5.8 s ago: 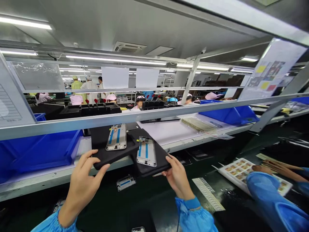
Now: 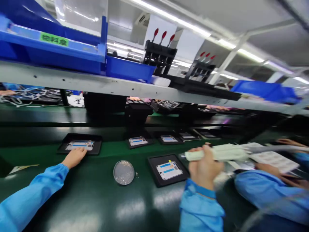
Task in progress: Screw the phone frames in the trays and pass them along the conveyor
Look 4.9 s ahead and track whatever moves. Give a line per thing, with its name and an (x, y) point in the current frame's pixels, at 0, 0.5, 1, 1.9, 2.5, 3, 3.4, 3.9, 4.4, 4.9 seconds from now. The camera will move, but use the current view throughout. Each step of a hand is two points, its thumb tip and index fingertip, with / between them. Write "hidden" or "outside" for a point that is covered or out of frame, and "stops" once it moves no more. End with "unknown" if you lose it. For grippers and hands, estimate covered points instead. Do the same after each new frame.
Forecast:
white electric screwdriver: (215, 153) (163, 148) (156, 155) (131, 159) (137, 163) (123, 175) (118, 178) (117, 179) (116, 180) (117, 182)
black foam tray: (81, 144) (81, 189) (96, 201) (124, 224) stops
silver phone frame with blue strips: (80, 146) (82, 190) (95, 198) (119, 212) stops
left hand: (91, 155)/(90, 151) (90, 205)/(97, 196) unknown
right hand: (205, 143)/(212, 146) (156, 143)/(154, 141) (143, 157)/(145, 153) (124, 164)/(126, 161) (140, 161)/(140, 154) (128, 177)/(127, 170) (123, 185)/(121, 178) (122, 185)/(120, 177) (122, 186)/(120, 180) (122, 188)/(121, 183)

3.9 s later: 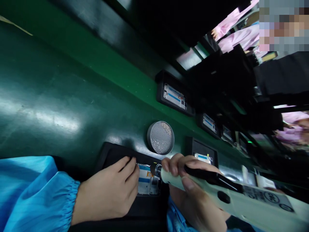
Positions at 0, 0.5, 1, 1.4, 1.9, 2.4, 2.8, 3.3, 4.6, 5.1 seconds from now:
white electric screwdriver: (229, 197) (226, 200) (221, 200) (260, 213) hidden hidden hidden hidden hidden hidden
black foam tray: (133, 182) (133, 182) (133, 182) (133, 182) (133, 182) (133, 182) (133, 182) (133, 182) (130, 178) (94, 131)
silver phone frame with blue strips: (139, 179) (139, 179) (139, 179) (142, 182) (170, 212) (168, 210) (170, 217) (170, 222) (136, 172) (91, 123)
left hand: (136, 195)/(139, 177) (135, 195)/(138, 179) (136, 194)/(138, 178) (137, 193)/(141, 172) (151, 210)/(167, 197) (155, 217)/(166, 204) outside/(169, 212) outside/(177, 216) (136, 154)/(137, 152) (66, 91)/(73, 92)
right hand: (183, 176)/(192, 166) (181, 177)/(190, 170) (176, 177)/(185, 173) (190, 177)/(201, 168) outside outside outside outside unknown

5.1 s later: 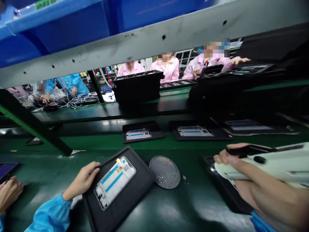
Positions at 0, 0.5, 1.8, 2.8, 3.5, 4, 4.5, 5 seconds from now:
white electric screwdriver: hidden (251, 155) (179, 153) (173, 158) (193, 180) (170, 192) (164, 192) (163, 194)
black foam tray: (118, 188) (105, 132) (95, 133) stops
silver phone frame with blue strips: (115, 182) (103, 131) (95, 133) stops
black foam tray: (142, 132) (142, 132) outside outside stops
silver phone frame with blue strips: (138, 134) (138, 134) outside (152, 225) stops
left hand: (99, 166)/(102, 165) (104, 133)/(101, 130) outside outside/(163, 229) outside/(160, 227) outside/(160, 223) outside/(160, 225) outside/(159, 222)

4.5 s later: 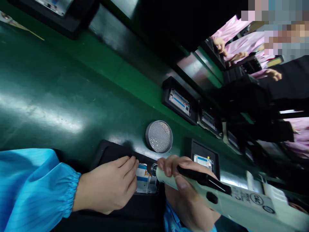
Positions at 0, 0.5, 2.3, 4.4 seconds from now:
white electric screwdriver: (227, 198) (223, 199) hidden (291, 166)
black foam tray: (130, 182) (130, 182) (130, 182) (108, 38)
silver phone frame with blue strips: (137, 178) (137, 178) (155, 216) (107, 21)
left hand: (129, 194)/(137, 174) (136, 195)/(138, 172) outside/(165, 216) (133, 58)/(133, 48)
right hand: (178, 175)/(184, 166) (175, 175)/(177, 171) outside (259, 141)/(261, 138)

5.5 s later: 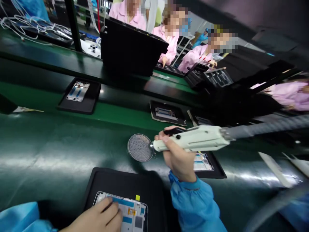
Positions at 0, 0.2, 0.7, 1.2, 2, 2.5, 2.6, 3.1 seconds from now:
white electric screwdriver: (191, 140) (164, 139) (161, 140) (168, 143) (159, 175) (155, 175) (152, 175) (146, 175)
black tray with phone frame: (125, 205) (125, 199) (128, 199) stops
left hand: (123, 222)/(121, 215) (128, 221)/(127, 198) (126, 212)/(132, 186) (127, 211)/(128, 184) (126, 211)/(129, 187) (126, 212)/(128, 189) (127, 211)/(128, 189) (128, 211)/(126, 194)
right hand: (162, 136)/(168, 131) (143, 138)/(146, 133) (141, 140)/(144, 136) (146, 142)/(148, 135) (139, 173)/(137, 163) (137, 172)/(135, 163) stops

